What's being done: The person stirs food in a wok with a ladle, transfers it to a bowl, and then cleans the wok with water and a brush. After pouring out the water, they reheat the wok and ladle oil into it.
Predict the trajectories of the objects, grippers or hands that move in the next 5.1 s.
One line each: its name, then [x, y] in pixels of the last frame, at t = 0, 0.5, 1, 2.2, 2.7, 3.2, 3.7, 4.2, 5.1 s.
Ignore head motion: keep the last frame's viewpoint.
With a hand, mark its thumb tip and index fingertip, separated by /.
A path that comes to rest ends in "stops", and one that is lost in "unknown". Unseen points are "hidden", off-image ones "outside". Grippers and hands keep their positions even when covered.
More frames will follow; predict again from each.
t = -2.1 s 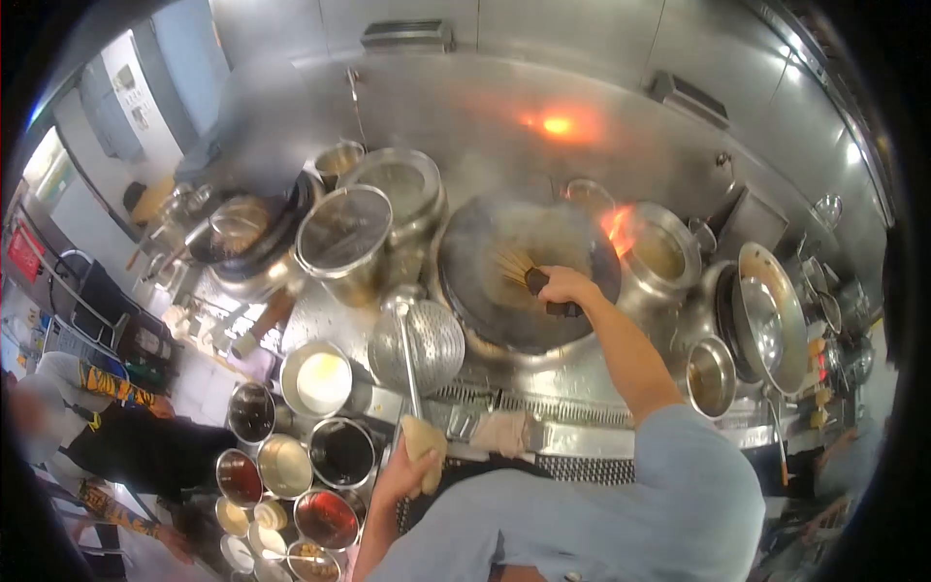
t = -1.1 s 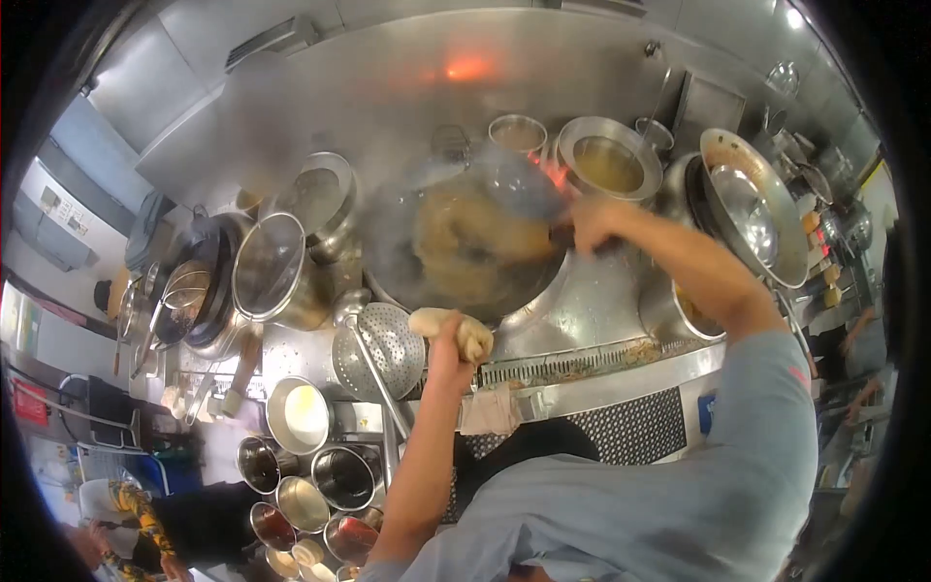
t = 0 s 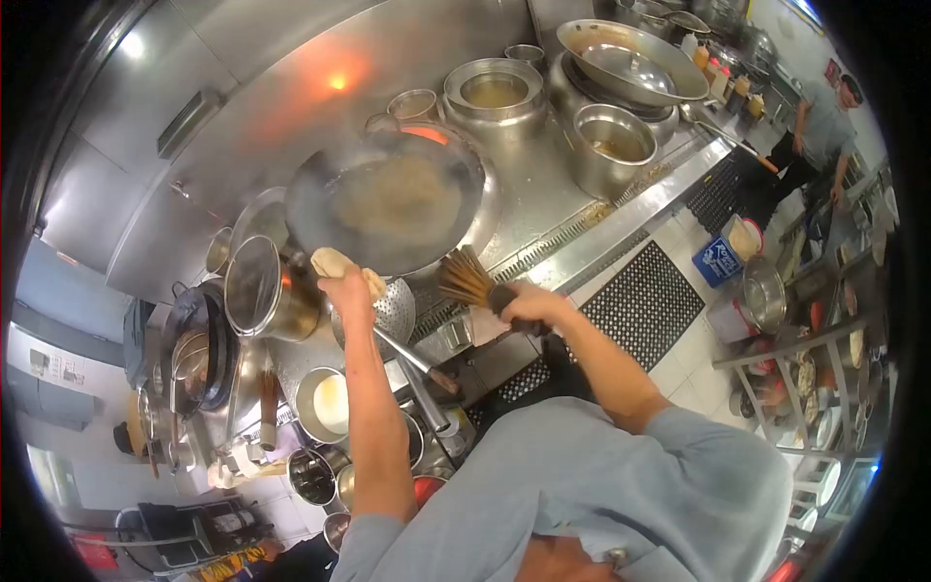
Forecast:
large black wok: [386, 201] [389, 189] [412, 151] [398, 188] stops
bamboo wok brush: [487, 291] [497, 296] [490, 266] [514, 102] [402, 202] [416, 180] [429, 142] [429, 169] [565, 213]
beige folded cloth: [346, 271] [347, 242] [380, 180] [406, 250] [412, 247] [413, 248] [413, 249] [414, 250] [494, 382]
left hand: [353, 268]/[336, 272] [361, 249]/[331, 251] [401, 202]/[360, 182] [411, 245]/[395, 256] [417, 237]/[406, 239] [415, 235]/[408, 239] [417, 236]/[416, 240] [415, 237]/[415, 238] [499, 385]/[478, 362]
right hand: [508, 319]/[506, 289] [499, 309]/[499, 307] [490, 251]/[485, 262] [537, 142]/[535, 97] [433, 199]/[402, 188] [439, 186]/[419, 172] [453, 161]/[440, 147] [461, 178]/[439, 166] [578, 245]/[576, 201]

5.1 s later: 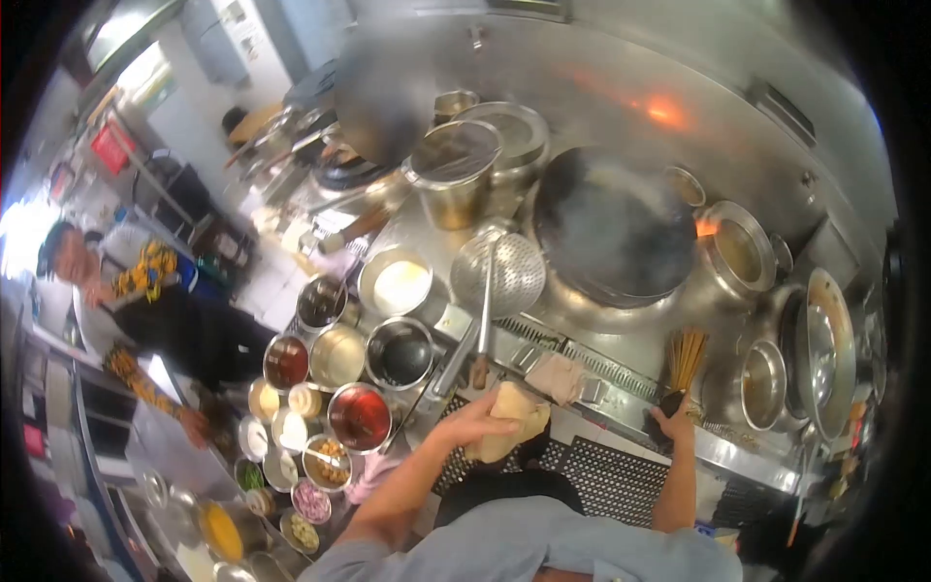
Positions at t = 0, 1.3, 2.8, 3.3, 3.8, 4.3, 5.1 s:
beige folded cloth: [512, 419] outside [410, 565] [481, 495] [554, 388] [578, 280] [578, 276]
long steel ladle: [487, 298] [487, 298] [483, 307] [564, 310] [773, 426] [762, 428] [751, 371]
left hand: [513, 427]/[521, 395] outside [415, 560]/[419, 552] [492, 511]/[493, 503] [553, 358]/[563, 375] [589, 266]/[592, 273] [589, 266]/[590, 273]
right hand: [657, 414]/[693, 389] [585, 437]/[581, 432] [478, 361]/[477, 368] [590, 436]/[590, 429] [748, 484]/[747, 483] [750, 472]/[747, 463] [730, 456]/[730, 428]

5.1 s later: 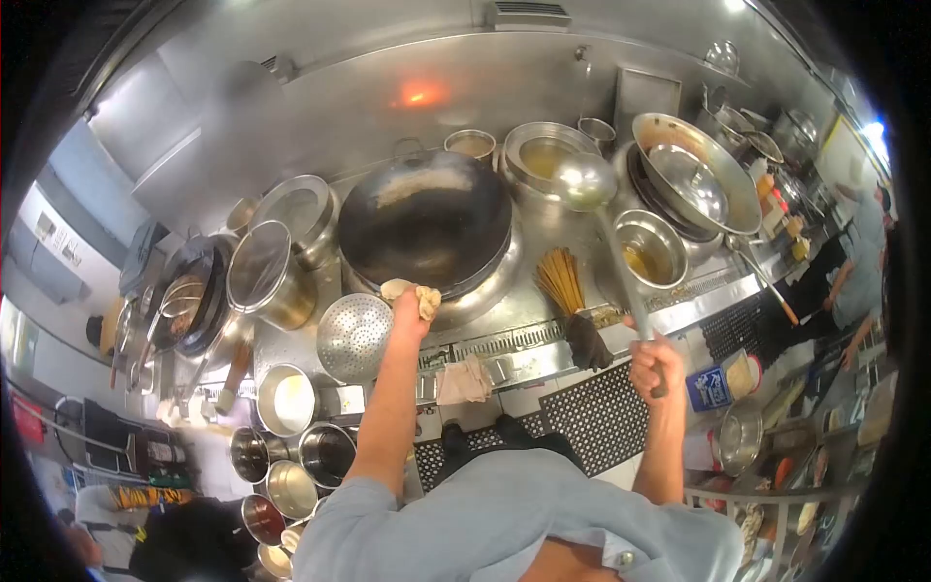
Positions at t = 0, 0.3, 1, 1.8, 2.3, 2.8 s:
beige folded cloth: [413, 297] [413, 296] [468, 369] [527, 525] outside outside
long steel ladle: [617, 259] [513, 220] [549, 311] hidden hidden hidden
left hand: [416, 281]/[421, 286] [415, 283]/[419, 284] [461, 352]/[470, 352] [438, 523]/[434, 509] [545, 580]/[536, 580] outside
right hand: [647, 344]/[629, 321] [545, 299]/[535, 277] [543, 382]/[565, 360] outside outside outside

